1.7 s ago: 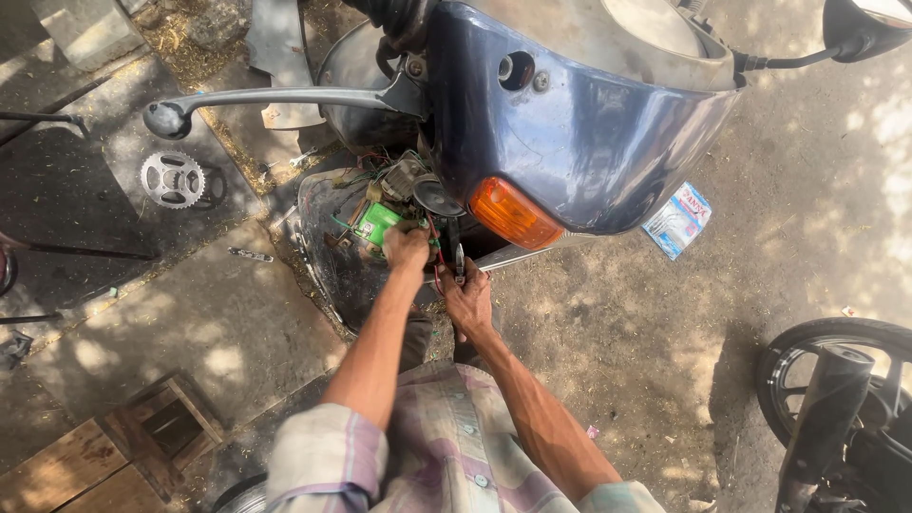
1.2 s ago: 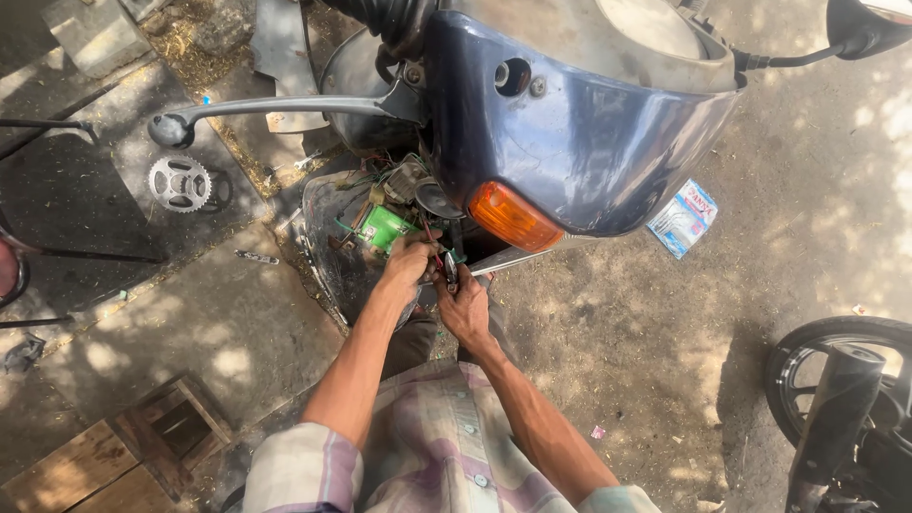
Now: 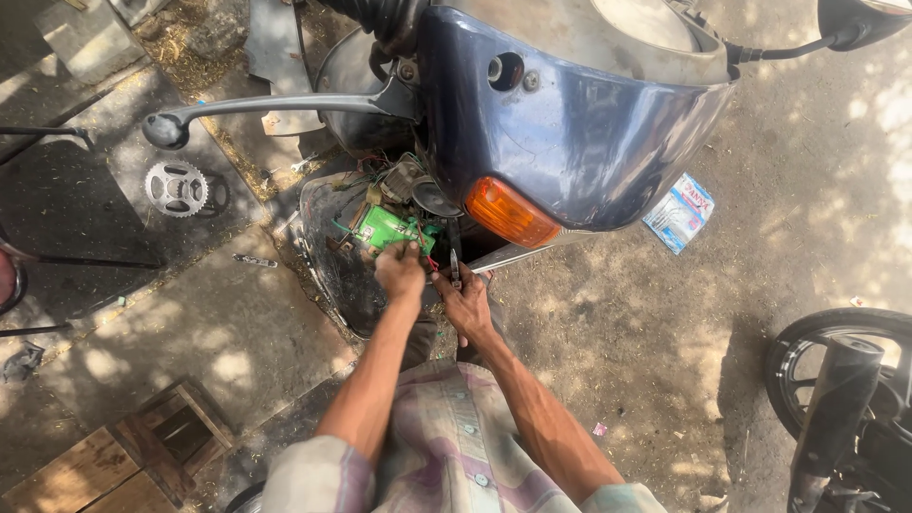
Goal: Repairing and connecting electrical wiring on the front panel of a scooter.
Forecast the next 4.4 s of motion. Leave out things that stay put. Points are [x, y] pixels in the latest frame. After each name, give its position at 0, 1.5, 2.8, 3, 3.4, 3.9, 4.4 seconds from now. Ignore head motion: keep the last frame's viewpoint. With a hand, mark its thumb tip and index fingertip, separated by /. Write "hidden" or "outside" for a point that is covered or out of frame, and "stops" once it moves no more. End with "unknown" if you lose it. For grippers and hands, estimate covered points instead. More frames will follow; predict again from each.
red-handled cutting pliers: [455, 269] [460, 250] [473, 249] [463, 263] [483, 278] [473, 279] [466, 284]
red and green wire bundle: [432, 264] [438, 285] [445, 279] [447, 261] [444, 275] [442, 284] [437, 281]
left hand: [417, 244]/[419, 245] [433, 264]/[432, 254] [430, 249]/[431, 247] [435, 245]/[428, 249] [423, 234]/[413, 230] [446, 280]/[440, 273] [433, 292]/[433, 287]
right hand: [437, 278]/[443, 278] [445, 254]/[447, 244] [456, 256]/[456, 252] [440, 265]/[451, 267] [458, 281]/[462, 280] [449, 282]/[454, 282] [442, 287]/[441, 276]

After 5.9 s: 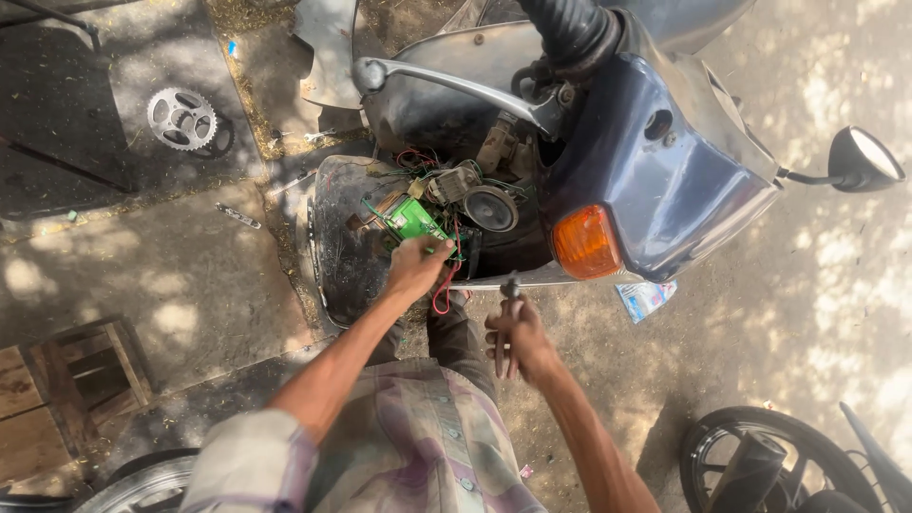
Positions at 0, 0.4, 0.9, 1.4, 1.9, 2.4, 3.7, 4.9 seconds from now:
red-handled cutting pliers: [509, 321] [489, 332] [492, 332] [462, 301] [462, 261] [457, 244] [479, 291] [446, 253]
left hand: [451, 251]/[455, 258] [449, 218]/[443, 227] [432, 230]/[431, 228] [432, 239]/[432, 234] [429, 216]/[430, 215] [430, 217]/[428, 216] [427, 221]/[428, 231] [429, 223]/[426, 214]
right hand: [493, 320]/[499, 299] [475, 350]/[479, 334] [477, 352]/[481, 334] [456, 328]/[468, 306] [467, 285]/[466, 260] [461, 273]/[474, 248] [476, 278]/[469, 284] [446, 245]/[439, 262]

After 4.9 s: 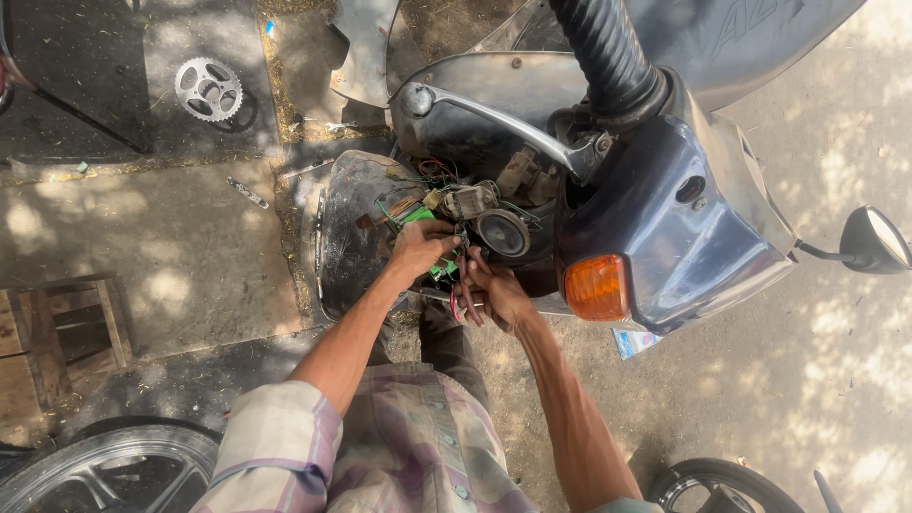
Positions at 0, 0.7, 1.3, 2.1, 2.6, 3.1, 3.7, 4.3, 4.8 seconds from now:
red-handled cutting pliers: [469, 271] [465, 258] [466, 264] [471, 287] [456, 280] [488, 277] [483, 373] [480, 367] [467, 366]
red and green wire bundle: [456, 289] [444, 290] [439, 299] [445, 301] [437, 292] [446, 299] [456, 309] [457, 311] [444, 308]
left hand: [454, 239]/[451, 229] [452, 231]/[462, 229] [460, 218]/[455, 230] [471, 231]/[464, 236] [477, 238]/[465, 241] [479, 236]/[463, 238] [466, 247]/[470, 257] [452, 300]/[454, 266] [452, 287]/[450, 277]
right hand: [470, 263]/[460, 278] [460, 269]/[481, 259] [450, 276]/[447, 275] [457, 273]/[461, 276] [452, 269]/[448, 269] [458, 289]/[467, 298] [485, 364]/[472, 356] [483, 368]/[474, 368] [472, 368]/[480, 344]

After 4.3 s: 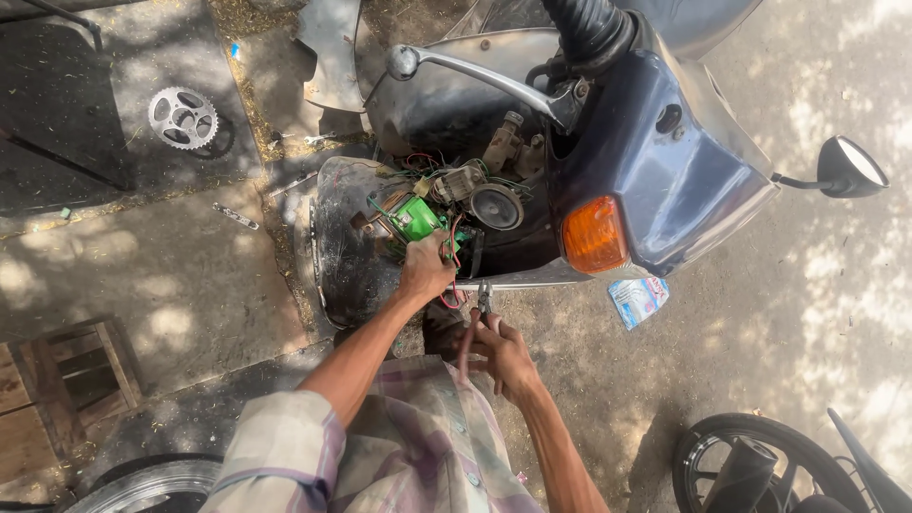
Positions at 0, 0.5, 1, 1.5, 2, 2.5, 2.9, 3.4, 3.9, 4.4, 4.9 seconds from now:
red-handled cutting pliers: [480, 323] [470, 308] [777, 168] [764, 104] [750, 119] [500, 165] [697, 217] [797, 147] [757, 130] [775, 157] [775, 157]
red and green wire bundle: [453, 275] [440, 271] [439, 266] [440, 272] [435, 268] [440, 266] [434, 263] [441, 267] [454, 260] [452, 274] [445, 268]
left hand: [448, 265]/[447, 232] [447, 250]/[444, 241] [443, 239]/[445, 234] [444, 242]/[446, 236] [445, 239]/[446, 233] [446, 237]/[447, 232] [435, 234]/[437, 231] [443, 235]/[443, 232] [463, 239]/[461, 231] [450, 248]/[446, 241] [437, 253]/[433, 244]
right hand: [483, 325]/[474, 327] [472, 315]/[478, 293] [818, 152]/[875, 172] [809, 45]/[849, 42] [803, 69]/[839, 72] [495, 168]/[509, 143] [737, 194]/[787, 166] [827, 123]/[830, 121] [760, 136]/[763, 125] [651, 266]/[654, 258] [459, 218]/[459, 218]

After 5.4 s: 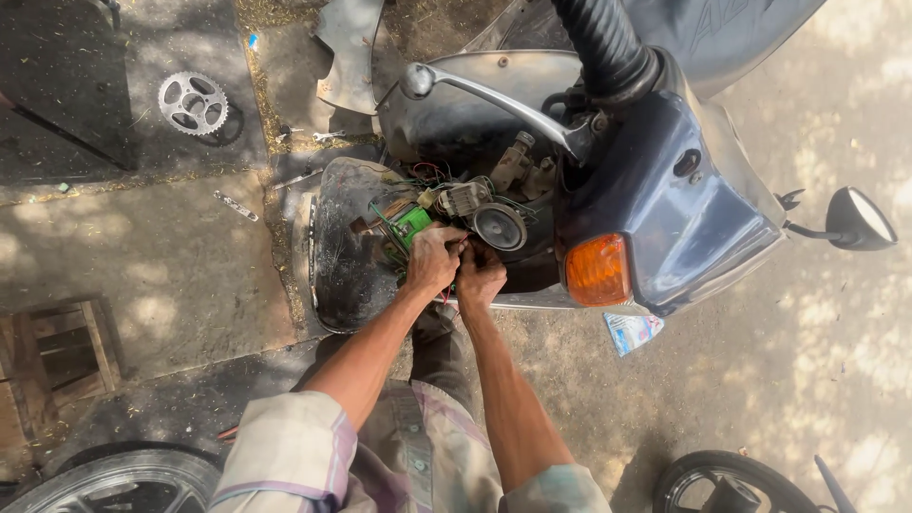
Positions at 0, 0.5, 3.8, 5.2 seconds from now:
right hand: [468, 243]/[470, 242] [474, 238]/[478, 231] [482, 243]/[489, 237] [488, 226]/[495, 218]

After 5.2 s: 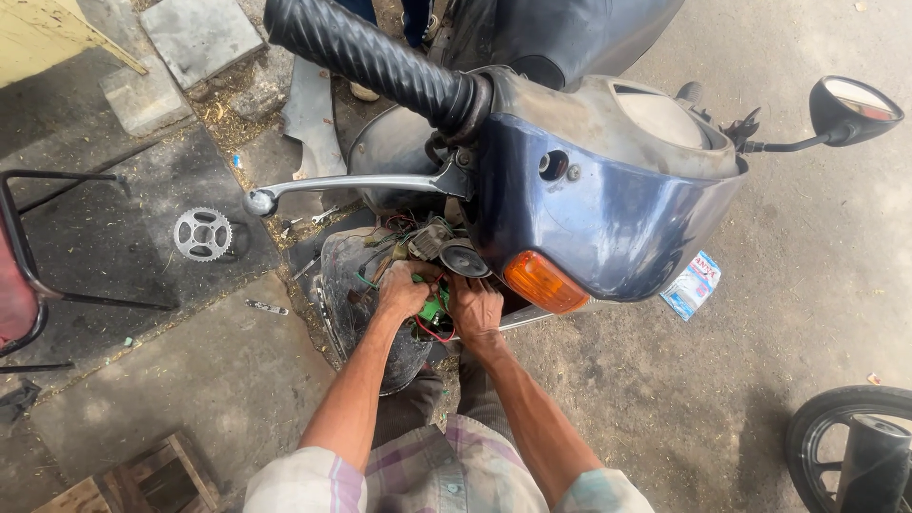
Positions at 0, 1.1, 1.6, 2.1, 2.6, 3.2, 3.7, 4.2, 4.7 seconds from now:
right hand: [451, 278]/[456, 268] [454, 282]/[458, 272] [453, 282]/[452, 271] [465, 270]/[461, 274] [450, 276]/[454, 272] [456, 273]/[456, 267] [443, 269]/[442, 273] stops

